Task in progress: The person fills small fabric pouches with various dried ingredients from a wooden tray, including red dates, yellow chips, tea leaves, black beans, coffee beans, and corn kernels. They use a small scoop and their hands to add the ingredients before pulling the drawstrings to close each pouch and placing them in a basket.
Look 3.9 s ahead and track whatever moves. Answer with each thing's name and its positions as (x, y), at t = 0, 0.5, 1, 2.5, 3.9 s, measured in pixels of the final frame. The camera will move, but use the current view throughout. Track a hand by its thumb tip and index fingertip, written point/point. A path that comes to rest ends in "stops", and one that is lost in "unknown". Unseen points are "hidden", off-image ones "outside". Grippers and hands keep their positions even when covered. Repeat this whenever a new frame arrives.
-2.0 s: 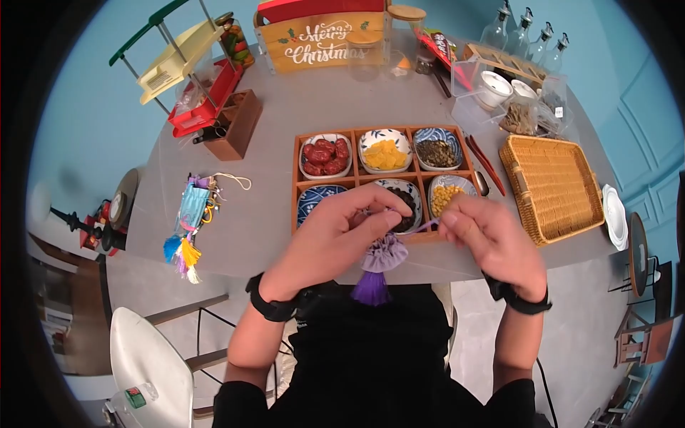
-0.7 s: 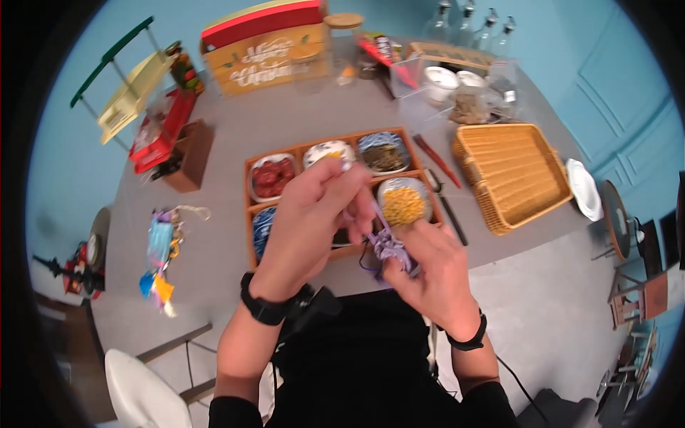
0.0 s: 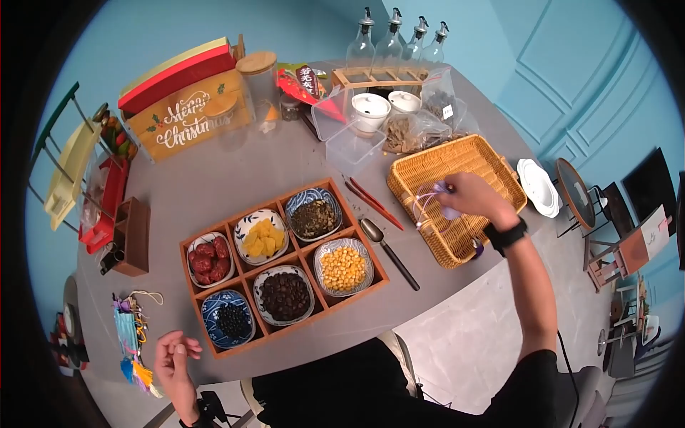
purple drawstring pouch: (447, 203) (420, 185) (407, 184) stops
light blue drawstring pouch: (125, 328) (125, 328) (125, 328) (103, 349) (257, 399)
left hand: (178, 342)/(179, 333) (190, 352)/(187, 340) (236, 359)/(212, 338) (103, 362)/(103, 361) (277, 406)/(243, 369)
right hand: (441, 196)/(448, 193) (428, 194)/(442, 192) (421, 239)/(420, 227) (411, 288)/(416, 273) (263, 417)/(259, 402)

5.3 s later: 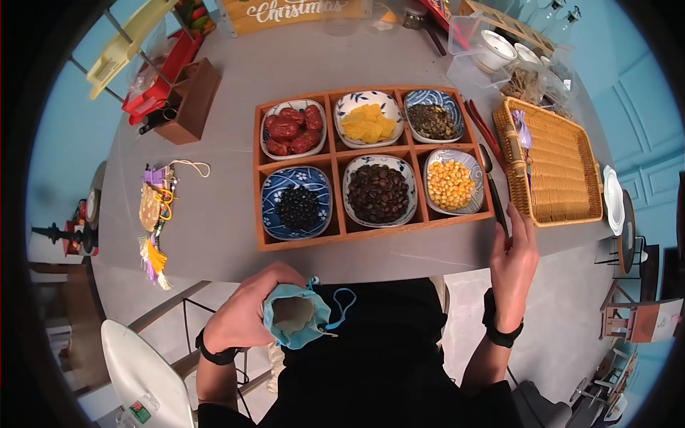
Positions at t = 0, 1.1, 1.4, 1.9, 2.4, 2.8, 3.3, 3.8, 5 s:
light blue drawstring pouch: (294, 316) (381, 281) (384, 281) (391, 263) (397, 257) (397, 262) (396, 261) (396, 259) (392, 253)
small metal scoop with black handle: (493, 193) (448, 185) (424, 186) (415, 186) (422, 188) (427, 194) (431, 196) (430, 191) (435, 195)
left hand: (299, 326)/(299, 287) (352, 290)/(364, 250) (352, 291)/(364, 252) (359, 274)/(362, 235) (362, 272)/(364, 232) (361, 277)/(366, 236) (364, 268)/(369, 231) (352, 262)/(365, 232) (340, 257)/(356, 234)
right hand: (502, 226)/(508, 212) (492, 208)/(489, 192) (458, 207)/(460, 188) (446, 202)/(447, 188) (459, 192)/(454, 185) (471, 197)/(464, 190) (469, 216)/(467, 201) (467, 230)/(468, 212) (476, 225)/(476, 205)

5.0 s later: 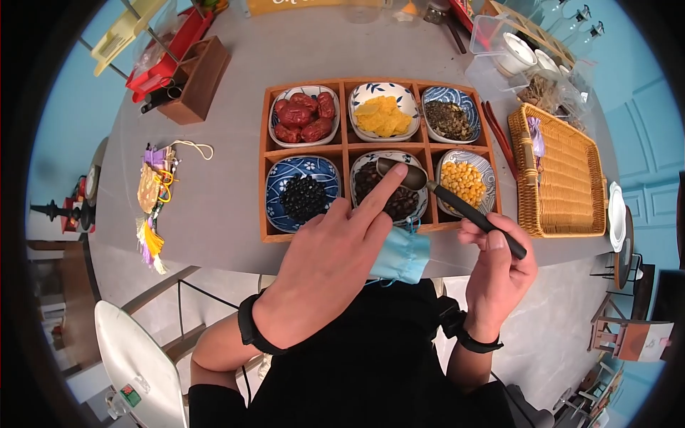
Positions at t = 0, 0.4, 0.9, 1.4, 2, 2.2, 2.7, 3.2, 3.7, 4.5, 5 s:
light blue drawstring pouch: (400, 255) (348, 280) (269, 311) (257, 308) (269, 307) (275, 312) (252, 305) (267, 303) (263, 306) (276, 307) (312, 307)
small metal scoop with black handle: (452, 200) (461, 204) (464, 162) (474, 180) (419, 191) (370, 195) (433, 212) (427, 206) (426, 203) (420, 190) (455, 204)
left hand: (346, 254)/(365, 233) (332, 279)/(340, 239) (286, 355)/(280, 290) (291, 343)/(280, 294) (293, 328)/(270, 286) (300, 339)/(280, 290) (289, 335)/(282, 287) (300, 334)/(290, 284) (305, 332)/(288, 277) (311, 332)/(292, 281) (320, 319)/(304, 269)
right hand: (489, 234)/(490, 213) (506, 228)/(498, 212) (523, 180)/(510, 166) (526, 205)/(516, 188) (475, 216)/(470, 194) (414, 233)/(404, 213) (467, 237)/(470, 221) (453, 229)/(456, 213) (467, 209)/(460, 200) (463, 232)/(461, 207) (494, 241)/(493, 223)

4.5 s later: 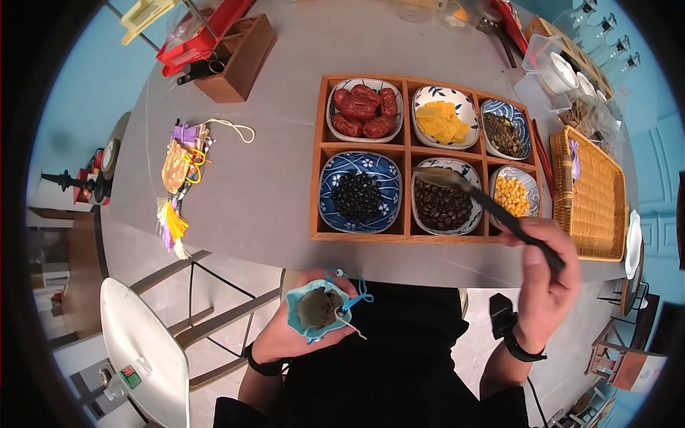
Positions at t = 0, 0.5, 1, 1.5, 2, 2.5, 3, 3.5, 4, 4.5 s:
light blue drawstring pouch: (318, 308) (360, 312) (341, 322) (442, 297) (437, 281) (399, 268) (413, 267) (409, 299) (439, 285) (405, 265)
small metal scoop with black handle: (490, 205) (513, 221) (524, 219) (522, 204) (495, 216) (525, 213) (518, 292) (505, 193) (490, 214) (511, 210)
left hand: (351, 335)/(338, 282) (365, 323)/(359, 272) (367, 345)/(358, 286) (415, 313)/(437, 270) (413, 302)/(431, 255) (385, 293)/(391, 236) (400, 294)/(407, 240) (395, 324)/(413, 268) (404, 299)/(426, 254) (396, 300)/(401, 237)
right hand: (525, 250)/(526, 227) (544, 260)/(544, 243) (537, 254)/(544, 234) (537, 233)/(539, 217) (527, 219)/(512, 215) (578, 225)/(561, 217) (566, 333)/(563, 304) (534, 218)/(526, 202) (524, 214)/(512, 210) (561, 218)/(545, 212)

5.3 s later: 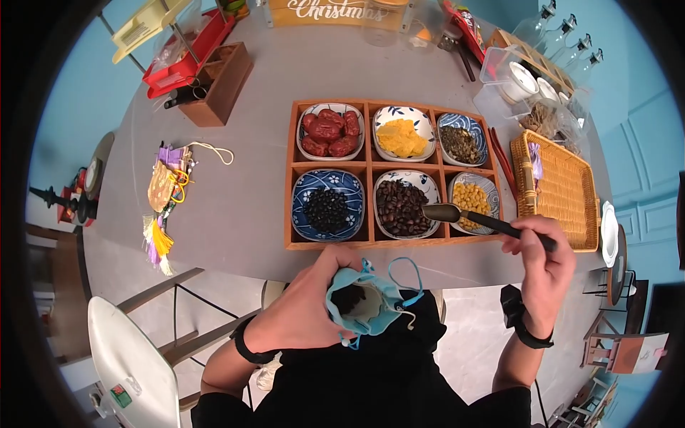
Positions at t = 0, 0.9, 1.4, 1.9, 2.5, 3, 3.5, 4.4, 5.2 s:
light blue drawstring pouch: (363, 302) (401, 285) (399, 284) (372, 264) (397, 251) (396, 287) (401, 280) (385, 243) (390, 283)
small metal scoop with black handle: (487, 221) (465, 201) (450, 221) (476, 213) (475, 256) (449, 201) (451, 223) (481, 238) (473, 204)
left hand: (365, 331)/(359, 269) (380, 301)/(394, 263) (379, 301)/(394, 260) (370, 296)/(369, 238) (400, 287)/(388, 226) (374, 310)/(390, 262) (379, 305)/(392, 257) (391, 273)/(381, 219) (369, 308)/(390, 258)
right hand: (524, 236)/(517, 224) (485, 219)/(480, 208) (486, 218)/(470, 219) (528, 218)/(510, 214) (537, 292)/(528, 274) (483, 218)/(473, 205) (483, 221)/(469, 221) (549, 233)/(531, 231) (497, 222)/(489, 212)

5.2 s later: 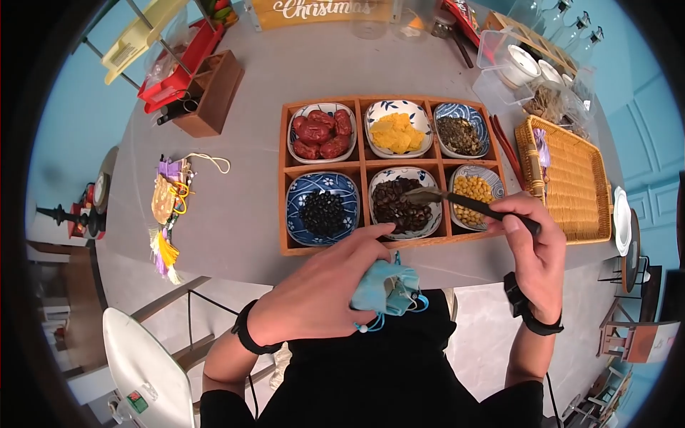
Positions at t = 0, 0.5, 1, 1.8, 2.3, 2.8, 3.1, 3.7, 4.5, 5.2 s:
light blue drawstring pouch: (386, 288) (394, 282) (368, 290) (391, 275) (328, 265) (406, 245) (424, 265) (415, 259) (412, 272) (446, 289)
small metal scoop with black handle: (469, 203) (459, 200) (462, 212) (473, 286) (523, 222) (526, 237) stops
left hand: (366, 313)/(385, 262) (373, 308)/(389, 258) (376, 319)/(375, 261) (398, 307)/(383, 247) (376, 302)/(365, 247) (426, 282)/(393, 212) (404, 290)/(394, 228) (372, 227)/(384, 220) (334, 227)/(348, 208) (484, 278)/(478, 280)
right hand: (498, 220)/(490, 209) (488, 214)/(479, 203) (510, 207)/(490, 207) (540, 312)/(523, 299) (544, 252)/(537, 241) (432, 295)/(448, 268) (438, 281)/(439, 271) (456, 281)/(451, 289) (505, 259)/(495, 281) (418, 300)/(448, 246)

